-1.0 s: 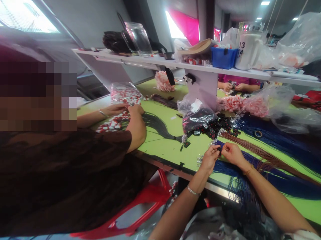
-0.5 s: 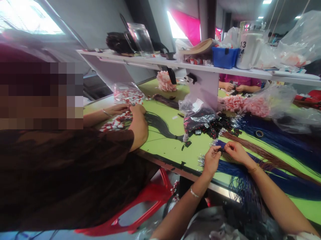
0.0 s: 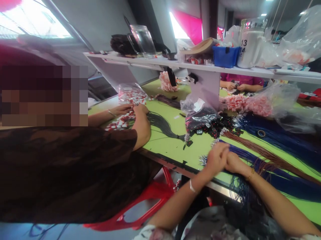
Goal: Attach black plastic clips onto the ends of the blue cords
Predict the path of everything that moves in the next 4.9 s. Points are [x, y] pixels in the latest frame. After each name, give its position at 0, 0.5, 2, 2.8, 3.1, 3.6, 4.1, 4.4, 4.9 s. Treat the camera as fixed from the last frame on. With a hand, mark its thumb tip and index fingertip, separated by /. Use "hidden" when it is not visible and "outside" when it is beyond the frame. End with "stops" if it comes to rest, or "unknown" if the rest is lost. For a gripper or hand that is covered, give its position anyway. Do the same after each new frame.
black plastic clip: hidden [212, 132] [218, 153] [219, 155] [218, 151] stops
left hand: [225, 152]/[229, 147] [215, 135]/[214, 131] [219, 152]/[217, 149] [219, 152]/[218, 150] [219, 149]/[218, 147] stops
right hand: [221, 163]/[221, 163] [222, 157]/[222, 160] [221, 156]/[222, 159] [221, 153]/[223, 157] [230, 146]/[230, 147] [229, 144]/[230, 145] [224, 139]/[225, 142] [221, 145]/[222, 147] [223, 153]/[224, 154]

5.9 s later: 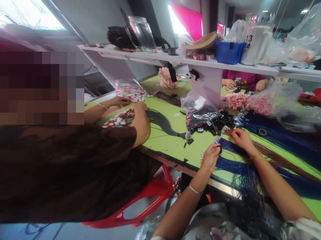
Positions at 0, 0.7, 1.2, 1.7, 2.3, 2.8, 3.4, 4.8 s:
black plastic clip: hidden hidden hidden hidden hidden hidden [199, 133] [219, 153]
left hand: [221, 147]/[219, 146] [222, 146]/[220, 144] [220, 147]/[219, 144] [222, 148]/[221, 145] [226, 158]/[227, 154] [222, 151]/[227, 148] [203, 134]/[203, 133] [221, 156]/[220, 148]
right hand: [232, 135]/[231, 136] [228, 132]/[228, 135] [227, 148]/[228, 151] [225, 150]/[227, 152] [228, 145]/[229, 149] unknown

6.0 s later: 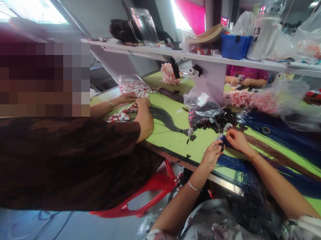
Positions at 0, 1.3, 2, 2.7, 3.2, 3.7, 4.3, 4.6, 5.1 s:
right hand: [229, 136]/[229, 138] [229, 132]/[230, 134] [228, 149]/[230, 153] [227, 150]/[228, 153] [233, 140]/[232, 143] [243, 132]/[243, 135] [229, 142]/[228, 144] [230, 148]/[230, 150] [230, 149]/[232, 152]

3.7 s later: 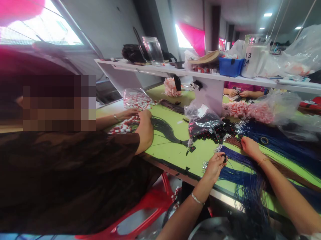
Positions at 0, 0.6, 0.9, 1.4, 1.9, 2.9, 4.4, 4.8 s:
left hand: [225, 157]/[224, 155] [225, 158]/[224, 154] [225, 158]/[224, 154] [225, 158]/[224, 155] [228, 160]/[226, 157] [229, 164]/[233, 161] [219, 155]/[219, 151] [220, 157]/[221, 154]
right hand: [243, 143]/[243, 145] [228, 153]/[228, 155] [230, 159]/[230, 161] [230, 160]/[233, 163] [230, 161]/[231, 164] unknown

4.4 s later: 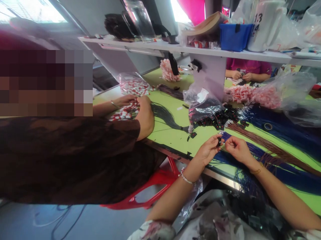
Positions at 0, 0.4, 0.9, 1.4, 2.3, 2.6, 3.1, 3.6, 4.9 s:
black plastic clip: [219, 142] [222, 145] [223, 148] [222, 147] [222, 145] [223, 146] stops
left hand: [219, 141]/[220, 137] [221, 143]/[222, 140] [223, 147]/[221, 145] [224, 145]/[221, 142] [222, 144]/[222, 141] [222, 145]/[222, 142] [226, 147]/[223, 143] [226, 145]/[225, 144] [226, 144]/[224, 142]
right hand: [226, 146]/[227, 148] [227, 149]/[229, 151] [226, 150]/[227, 152] [229, 139]/[229, 141] [228, 144]/[230, 147] [228, 148]/[232, 151] [227, 148]/[230, 152] [232, 139]/[232, 143] [231, 146]/[233, 149]

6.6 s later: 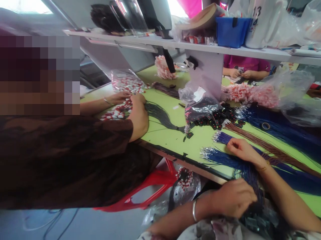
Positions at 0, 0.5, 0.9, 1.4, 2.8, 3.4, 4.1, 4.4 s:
black plastic clip: hidden [190, 135] [194, 137] [215, 137] [201, 136] hidden hidden hidden
left hand: [248, 200]/[258, 198] [193, 137]/[195, 135] [195, 138]/[194, 134] [215, 139]/[214, 134] [202, 137]/[204, 134] [199, 130]/[201, 124] [199, 130]/[201, 131] [203, 130]/[204, 129]
right hand: [228, 148]/[229, 151] [224, 154]/[225, 157] [225, 150]/[226, 153] [222, 147]/[222, 141] [236, 145]/[236, 146] [228, 151]/[229, 154] [228, 150]/[228, 153] [223, 147]/[225, 150]

